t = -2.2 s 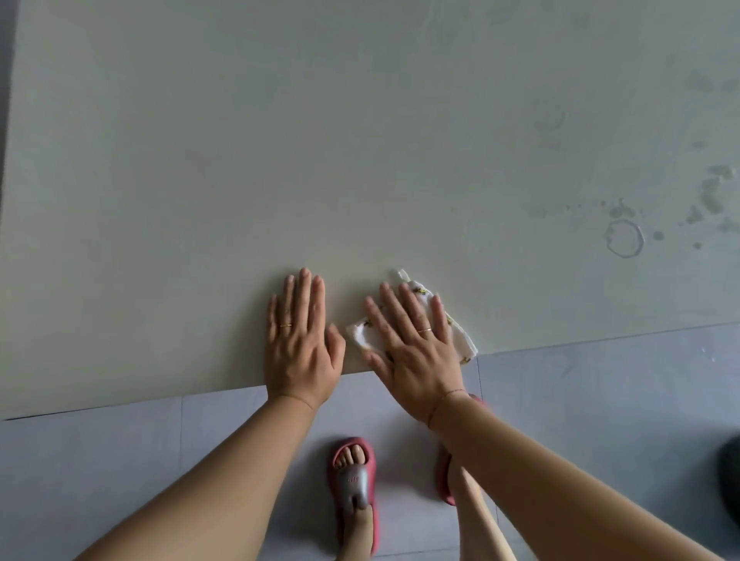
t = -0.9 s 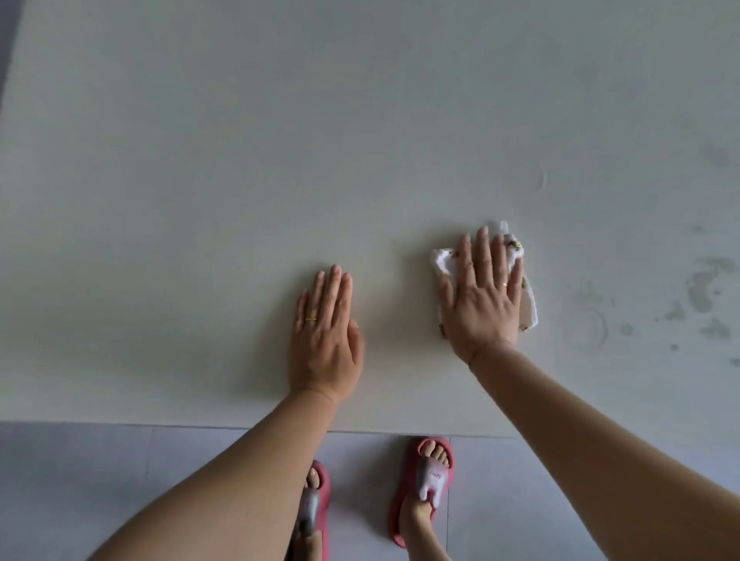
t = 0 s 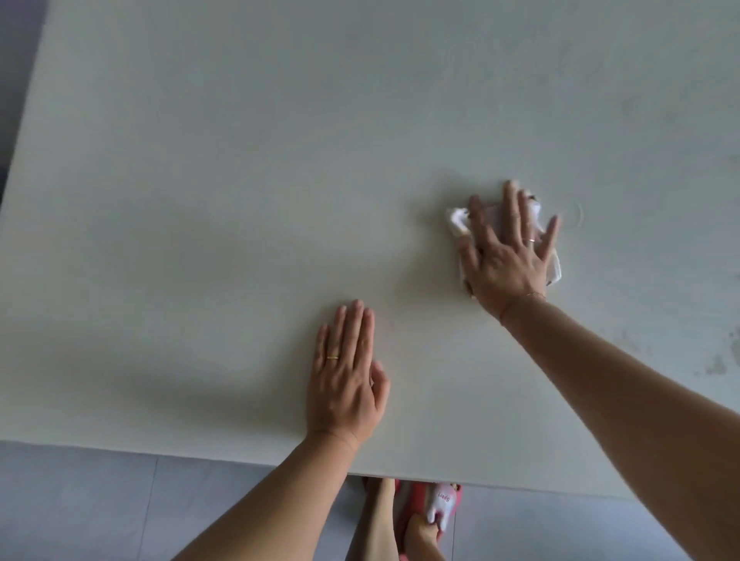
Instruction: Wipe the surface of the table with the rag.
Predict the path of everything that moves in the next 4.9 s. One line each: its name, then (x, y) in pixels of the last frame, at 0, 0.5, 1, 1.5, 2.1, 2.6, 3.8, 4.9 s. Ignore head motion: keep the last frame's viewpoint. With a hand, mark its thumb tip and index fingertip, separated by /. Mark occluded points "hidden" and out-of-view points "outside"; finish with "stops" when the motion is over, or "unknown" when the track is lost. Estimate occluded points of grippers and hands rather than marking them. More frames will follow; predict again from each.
white patterned rag: (505, 243) (488, 223) (499, 183) (495, 154) (421, 135) (413, 100) outside outside
left hand: (370, 363)/(363, 311) (373, 365)/(363, 313) (395, 290)/(374, 246) (402, 196)/(380, 163) (401, 200)/(378, 167) (401, 200)/(377, 166) (416, 105)/(388, 78) (412, 105)/(386, 78)
right hand: (464, 238)/(471, 202) (454, 219)/(465, 181) (467, 179)/(477, 143) (462, 146)/(475, 111) (388, 149)/(385, 111) (380, 114)/(375, 76) outside outside

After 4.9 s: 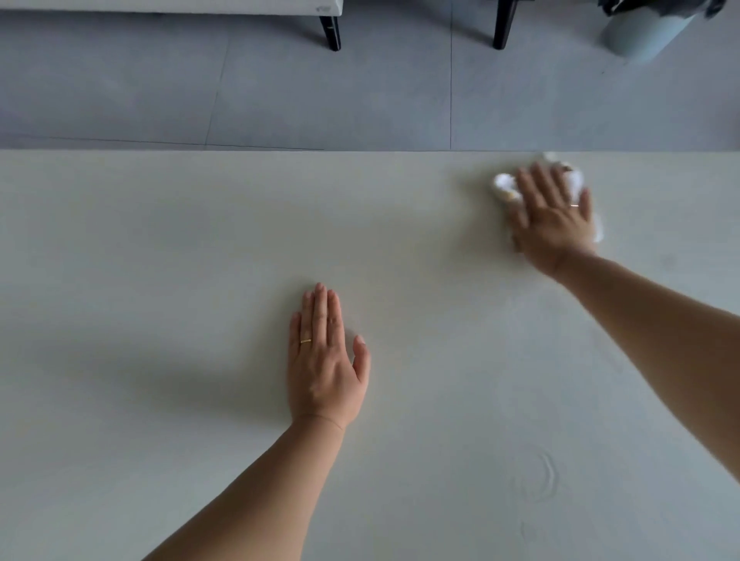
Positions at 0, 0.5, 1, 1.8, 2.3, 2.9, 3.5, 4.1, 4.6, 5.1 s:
white patterned rag: (550, 205) (520, 253) (511, 302) (531, 408) (519, 474) (539, 552) outside outside outside outside
left hand: (353, 335)/(325, 296) (358, 343)/(330, 306) (440, 433)/(411, 378) (430, 432)/(409, 380) (464, 556)/(433, 492) outside/(431, 534) outside/(428, 537) outside outside outside
right hand: (517, 201)/(524, 169) (488, 259)/(488, 222) (476, 317)/(471, 275) (489, 412)/(501, 363) (477, 485)/(483, 432) outside/(496, 513) outside/(627, 551) outside outside outside

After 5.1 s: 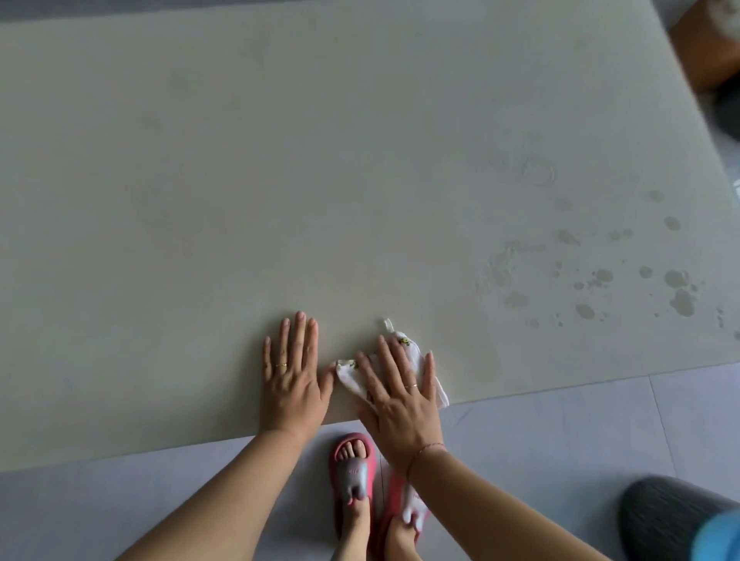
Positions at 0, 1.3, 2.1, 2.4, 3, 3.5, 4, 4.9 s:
white patterned rag: (394, 371) (527, 302) (492, 236) (459, 228) (455, 179) (427, 161) (430, 137) (458, 76)
left hand: (326, 362)/(307, 328) (430, 317)/(403, 288) (430, 310)/(403, 289) (428, 258)/(401, 233) (414, 203)/(389, 183) (414, 211)/(389, 192) (413, 214)/(387, 192) (405, 131)/(381, 112)
right hand: (360, 402)/(366, 361) (496, 308)/(502, 270) (473, 255)/(463, 225) (435, 246)/(431, 211) (433, 199)/(423, 170) (403, 179)/(395, 152) (407, 149)/(407, 114) (434, 79)/(443, 48)

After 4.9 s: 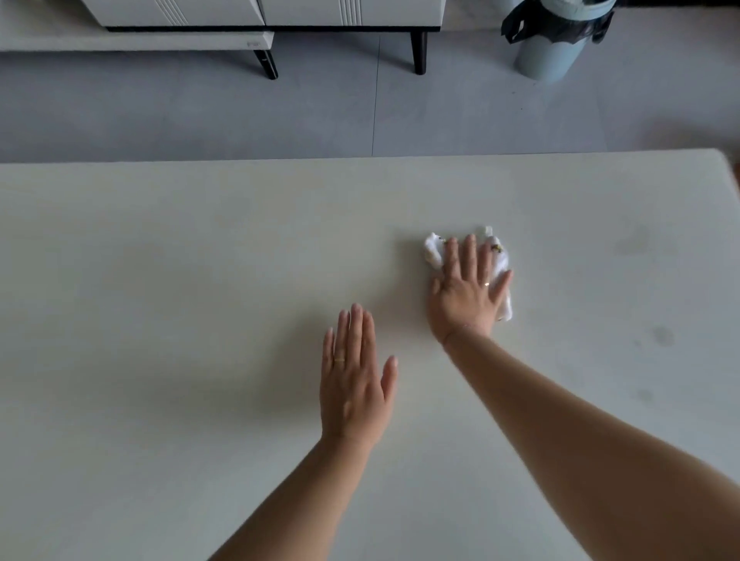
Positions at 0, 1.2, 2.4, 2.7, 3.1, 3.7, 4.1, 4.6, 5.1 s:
white patterned rag: (469, 273) (397, 197) (575, 201) (469, 248) (597, 275) (622, 339) (526, 382) (542, 437) (544, 496)
left hand: (388, 355)/(363, 317) (388, 332)/(362, 296) (387, 330)/(362, 296) (387, 331)/(360, 297) (390, 331)/(364, 296) (454, 439)/(429, 386) (454, 439)/(429, 387) (453, 439)/(427, 388) outside/(442, 512)
right hand: (438, 273)/(453, 236) (377, 215)/(368, 183) (544, 198)/(561, 170) (441, 267)/(442, 230) (566, 276)/(584, 243) (589, 339)/(603, 305) (499, 407)/(497, 359) (512, 462)/(508, 411) (513, 531)/(504, 467)

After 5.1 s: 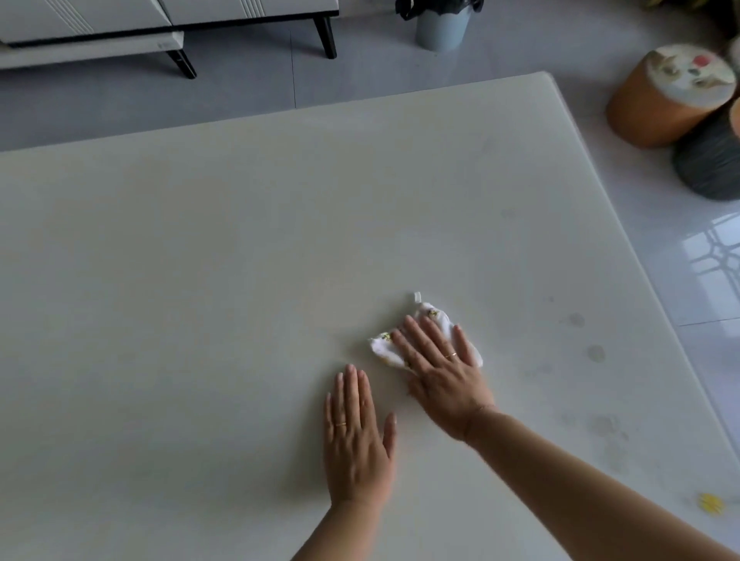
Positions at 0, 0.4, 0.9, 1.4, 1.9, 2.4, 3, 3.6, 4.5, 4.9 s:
white patterned rag: (429, 342) (444, 368) (468, 407) (479, 460) (495, 518) (535, 521) (563, 510) (593, 465) (536, 367) (516, 327)
left hand: (388, 407)/(358, 379) (387, 413)/(356, 376) (385, 416)/(355, 375) (386, 415)/(354, 376) (424, 506)/(391, 456) (429, 504)/(392, 458) (458, 478)/(426, 435) (499, 456)/(452, 415) (463, 368)/(439, 330) (469, 363)/(438, 334)
right hand: (409, 374)/(398, 330) (418, 393)/(419, 344) (442, 436)/(440, 380) (451, 490)/(447, 433) (474, 558)/(461, 491) (506, 551)/(507, 482) (544, 556)/(523, 494) (593, 519)/(558, 460) (521, 408)/(499, 364) (490, 353)/(487, 311)

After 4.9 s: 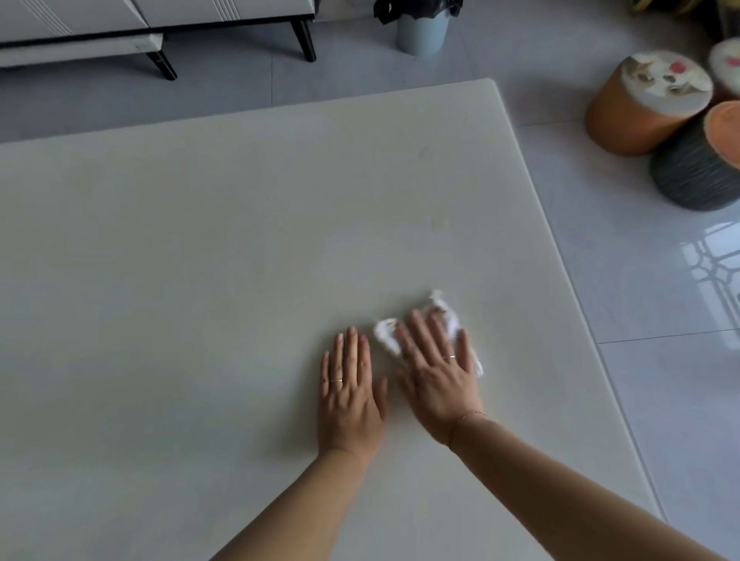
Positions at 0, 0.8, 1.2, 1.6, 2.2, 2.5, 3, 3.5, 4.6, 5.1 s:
white patterned rag: (430, 338) (479, 240) (461, 220) (430, 211) (444, 151) (392, 164) (383, 130) (384, 111) (458, 164) (468, 201)
left hand: (380, 374)/(357, 343) (379, 336)/(355, 303) (379, 243)/(355, 218) stops
right hand: (402, 364)/(404, 320) (454, 254)/(458, 219) (446, 244)/(438, 209) (420, 241)/(407, 207) (422, 168)/(421, 138) (374, 188)/(367, 156) (366, 150)/(359, 122) (368, 128)/(361, 103) (438, 186)/(438, 150) (447, 224)/(447, 186)

